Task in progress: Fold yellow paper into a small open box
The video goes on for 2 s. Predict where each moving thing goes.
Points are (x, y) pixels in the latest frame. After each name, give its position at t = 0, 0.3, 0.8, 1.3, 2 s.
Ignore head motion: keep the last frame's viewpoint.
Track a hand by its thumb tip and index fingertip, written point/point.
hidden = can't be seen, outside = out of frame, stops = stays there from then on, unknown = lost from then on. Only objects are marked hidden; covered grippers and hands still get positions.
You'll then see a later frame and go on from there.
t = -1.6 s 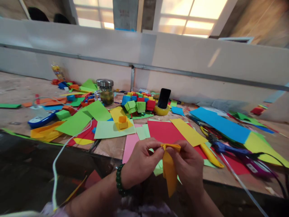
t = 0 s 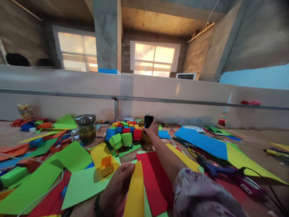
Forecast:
right hand: (144, 127)/(155, 119) (150, 124)/(154, 119) (152, 129)/(152, 125) (150, 135)/(149, 130) (154, 129)/(155, 125)

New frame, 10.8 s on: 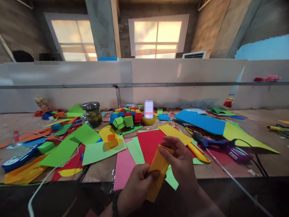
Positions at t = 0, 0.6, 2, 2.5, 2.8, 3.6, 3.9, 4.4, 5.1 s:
folded yellow paper: (158, 171) (159, 175) (159, 178) (156, 171) (158, 173) (156, 178) (156, 180) (156, 170) (152, 154)
left hand: (162, 171)/(162, 180) (156, 162)/(160, 174) (155, 163)/(153, 174) (153, 160)/(154, 174) (153, 161)/(154, 173) (153, 161)/(155, 171) (152, 163)/(154, 174) (150, 170)/(149, 176) (139, 151)/(134, 138)
right hand: (160, 148)/(164, 140) (159, 147)/(163, 140) (153, 152)/(155, 154) (153, 151)/(154, 154) (154, 152)/(157, 149) (153, 155)/(155, 147) (152, 156)/(154, 148) (154, 154)/(157, 148) (167, 146)/(171, 143)

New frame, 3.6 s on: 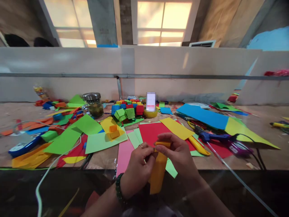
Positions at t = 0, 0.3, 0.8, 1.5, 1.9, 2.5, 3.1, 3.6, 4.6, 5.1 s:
folded yellow paper: (158, 168) (158, 170) (158, 161) (155, 145) (154, 146) (156, 148) (154, 147) (155, 145) (156, 148) (157, 148)
left hand: (155, 152)/(157, 161) (155, 154)/(156, 164) (152, 160)/(151, 165) (142, 142)/(136, 130) (144, 142)/(142, 135) (135, 134)/(142, 140) (145, 149)/(144, 138) (139, 147)/(142, 136) (143, 146)/(137, 141) (142, 144)/(143, 144)
right hand: (156, 146)/(158, 138) (155, 147)/(157, 140) (157, 146)/(160, 140) (170, 138)/(174, 136) (168, 139)/(172, 137) (171, 141)/(174, 141) (169, 137)/(172, 137) (168, 135)/(171, 135) (171, 139)/(175, 139) (172, 140)/(177, 140)

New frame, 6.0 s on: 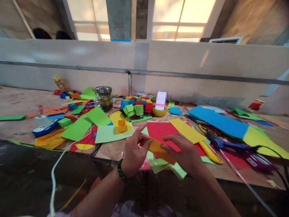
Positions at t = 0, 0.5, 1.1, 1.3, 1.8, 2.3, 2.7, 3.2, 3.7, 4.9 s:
folded yellow paper: (162, 151) (161, 149) (163, 156) (158, 161) (151, 161) (152, 161) (155, 161) (155, 159) (155, 159) (155, 162)
left hand: (153, 139)/(148, 124) (162, 145)/(158, 144) (161, 144)/(156, 133) (158, 142)/(150, 125) (163, 162)/(147, 126) (154, 165)/(144, 128) (152, 159)/(151, 137) (154, 150)/(158, 149) (153, 150)/(158, 148) (150, 152)/(152, 150)
right hand: (163, 143)/(163, 142) (164, 146)/(167, 147) (168, 145)/(165, 146) (163, 144)/(161, 145) (161, 147)/(161, 143) (162, 149)/(162, 147) (161, 146)/(161, 143) (163, 146)/(160, 145) (162, 145)/(160, 147) (164, 147)/(166, 149)

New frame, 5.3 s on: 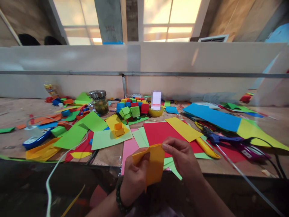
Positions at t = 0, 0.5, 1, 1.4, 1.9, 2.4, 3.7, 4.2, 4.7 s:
folded yellow paper: (153, 163) (152, 165) (154, 139) (152, 145) (153, 146) (154, 143) (154, 144) (154, 146) (155, 146)
left hand: (148, 153)/(151, 151) (152, 155)/(156, 156) (159, 161)/(161, 148) (160, 169)/(156, 163) (165, 189)/(153, 162) (160, 156)/(159, 156) (167, 181)/(162, 155) (158, 187)/(152, 162) (147, 161)/(144, 165)
right hand: (163, 145)/(164, 149) (155, 146)/(156, 150) (163, 131)/(165, 136) (165, 139)/(166, 142) (164, 141)/(168, 144) (164, 140)/(168, 143) (179, 154)/(169, 150) (179, 153)/(170, 149) (165, 144)/(168, 139)

